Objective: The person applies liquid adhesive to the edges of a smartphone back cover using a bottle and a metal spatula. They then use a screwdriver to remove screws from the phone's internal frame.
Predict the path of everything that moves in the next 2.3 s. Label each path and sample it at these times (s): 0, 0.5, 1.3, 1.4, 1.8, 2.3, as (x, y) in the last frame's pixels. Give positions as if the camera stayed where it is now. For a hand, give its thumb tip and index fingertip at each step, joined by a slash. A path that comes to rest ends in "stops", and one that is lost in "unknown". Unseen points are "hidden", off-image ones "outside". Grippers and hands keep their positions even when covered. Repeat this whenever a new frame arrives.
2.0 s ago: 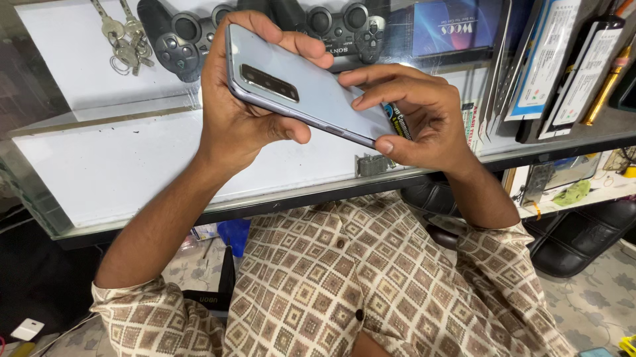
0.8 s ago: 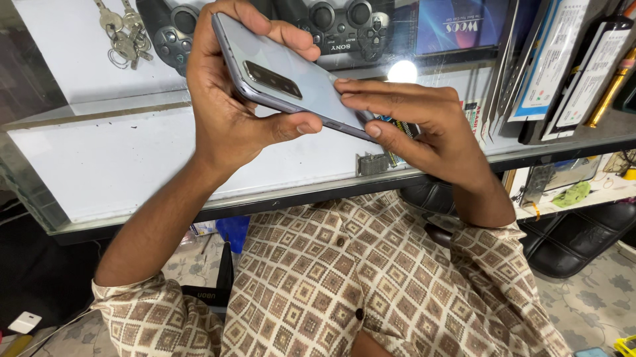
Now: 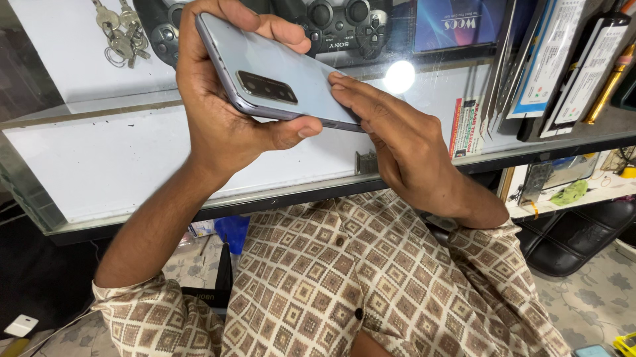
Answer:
light blue smartphone: (280, 75) (299, 69) (310, 72) (311, 67) (343, 60) (333, 71)
left hand: (319, 131)/(253, 31) (257, 73)/outside (325, 121)/(282, 40) (337, 136)/(267, 34) (338, 131)/(313, 35) (331, 127)/(296, 38)
right hand: (367, 121)/(336, 91) (373, 107)/(377, 95) (353, 132)/(357, 62) (350, 132)/(361, 62) (365, 148)/(386, 105) (357, 182)/(373, 167)

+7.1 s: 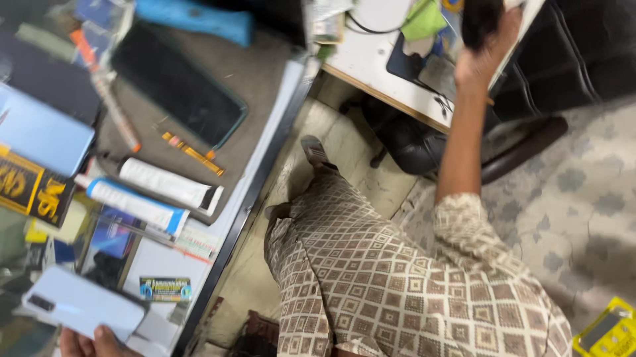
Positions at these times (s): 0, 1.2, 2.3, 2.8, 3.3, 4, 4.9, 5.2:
light blue smartphone: (84, 304) (121, 324) outside outside outside outside outside outside
thin black flexible sheet: (481, 20) (78, 310) (61, 311) (64, 307) (19, 350) (56, 320) (63, 321) (63, 319)
left hand: (107, 325)/(72, 314) (140, 351)/(118, 326) outside outside outside outside outside outside
right hand: outside (107, 342)/(106, 319) (119, 344)/(116, 323) (102, 339)/(92, 305) outside/(64, 353) (108, 356)/(102, 346) outside/(108, 345) (115, 354)/(109, 338)

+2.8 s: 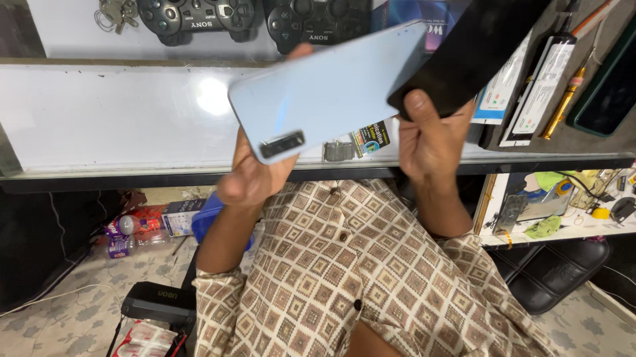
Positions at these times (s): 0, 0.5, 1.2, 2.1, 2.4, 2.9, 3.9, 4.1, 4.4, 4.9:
light blue smartphone: (328, 89) (350, 129) (318, 119) (319, 130) (328, 137) (327, 138) (324, 141) (328, 146) (332, 150) (331, 152)
thin black flexible sheet: (477, 52) (465, 37) (485, 57) (479, 63) (486, 64) (497, 81) (487, 79) (487, 81) (470, 73) (476, 74)
left hand: (230, 179)/(282, 72) (361, 134)/(360, 98) (334, 117)/(314, 88) (337, 135)/(312, 105) (345, 142)/(319, 112) (344, 145)/(315, 115) (343, 151)/(298, 107) (349, 154)/(293, 109) (352, 159)/(306, 119) (351, 158)/(311, 117)
right hand: (413, 97)/(428, 63) (399, 97)/(412, 72) (376, 110)/(396, 100) (371, 116)/(394, 103) (387, 116)/(404, 101) (393, 133)/(419, 113) (383, 129)/(391, 122) (384, 134)/(396, 124) (390, 130)/(403, 107) (383, 125)/(394, 114)

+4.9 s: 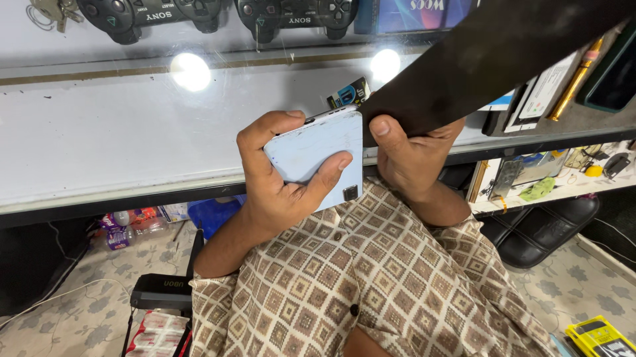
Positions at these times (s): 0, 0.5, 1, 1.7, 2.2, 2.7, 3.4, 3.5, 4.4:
light blue smartphone: (320, 157) (324, 166) (332, 169) (334, 169) (275, 126) (270, 117) (300, 118) (310, 123) (453, 183)
thin black flexible sheet: (487, 60) (499, 66) (475, 60) (435, 51) (326, 14) outside outside outside (538, 71)
left hand: (343, 160)/(294, 120) (344, 169)/(300, 128) (352, 172)/(314, 128) (355, 166)/(317, 117) (299, 114)/(238, 57) (287, 93)/(226, 46) (307, 95)/(254, 50) (317, 96)/(267, 49) (461, 172)/(466, 131)
right hand: (378, 122)/(390, 108) (377, 129)/(376, 107) (395, 124)/(399, 102) (393, 108)/(395, 84) unknown

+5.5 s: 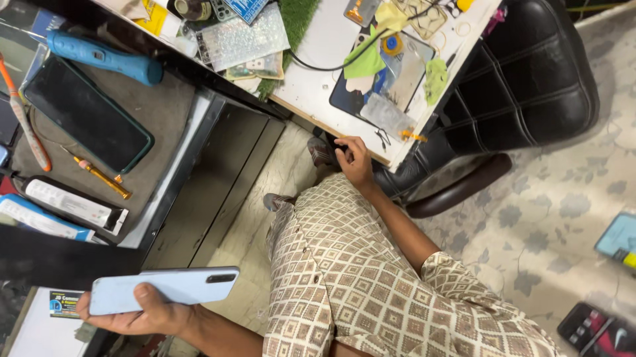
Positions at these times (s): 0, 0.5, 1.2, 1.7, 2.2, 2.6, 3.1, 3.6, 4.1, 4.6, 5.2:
light blue smartphone: (164, 289) (174, 286) (176, 320) outside (48, 339) (50, 348) (60, 340) (59, 345) (51, 349) (61, 341) outside
thin black flexible sheet: (60, 258) (67, 272) (50, 313) outside outside outside outside (11, 315) (18, 319) (31, 314) (9, 337)
small brown bottle: (193, 8) (209, 11) (237, 16) (204, 279) (57, 336) (4, 327) outside outside outside outside outside
left hand: (138, 283)/(93, 292) (144, 291)/(99, 301) (147, 326)/(114, 346) (29, 356)/outside (24, 332)/outside (37, 335)/outside (69, 318)/outside (70, 325)/outside (73, 325)/outside (76, 322)/(20, 349) outside/(28, 351)
right hand: (336, 148)/(336, 140) (237, 39)/(239, 8) (223, 36)/outside (217, 300)/(174, 271) outside/(12, 346) (29, 354)/outside (24, 327)/outside (10, 305)/outside (12, 292)/outside (18, 289)/outside outside

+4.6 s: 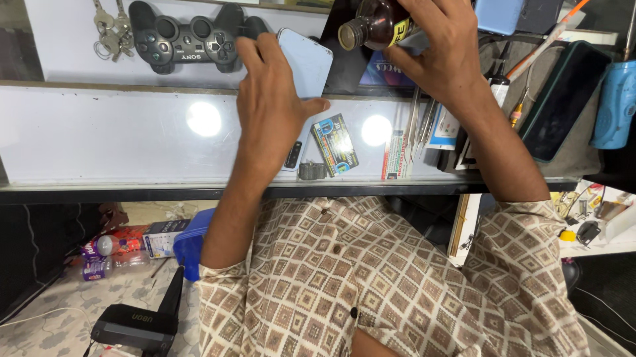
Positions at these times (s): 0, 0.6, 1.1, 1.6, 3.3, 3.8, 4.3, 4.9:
light blue smartphone: (298, 93) (301, 112) (306, 123) (309, 125) (282, 132) (314, 146) (319, 154) (324, 160)
thin black flexible sheet: (348, 60) (360, 63) (373, 66) (377, 71) (332, 54) (394, 60) (419, 66) (416, 70)
left hand: (323, 101)/(280, 51) (321, 99)/(306, 71) (326, 106)/(317, 74) (330, 109)/(321, 73) (296, 115)/(283, 85) (328, 135)/(320, 99) (337, 144)/(324, 106) (343, 151)/(326, 115)
right hand: (396, 49)/outside (410, 33)/(393, 5) (421, 27)/(397, 11) (427, 27)/(407, 13) unknown

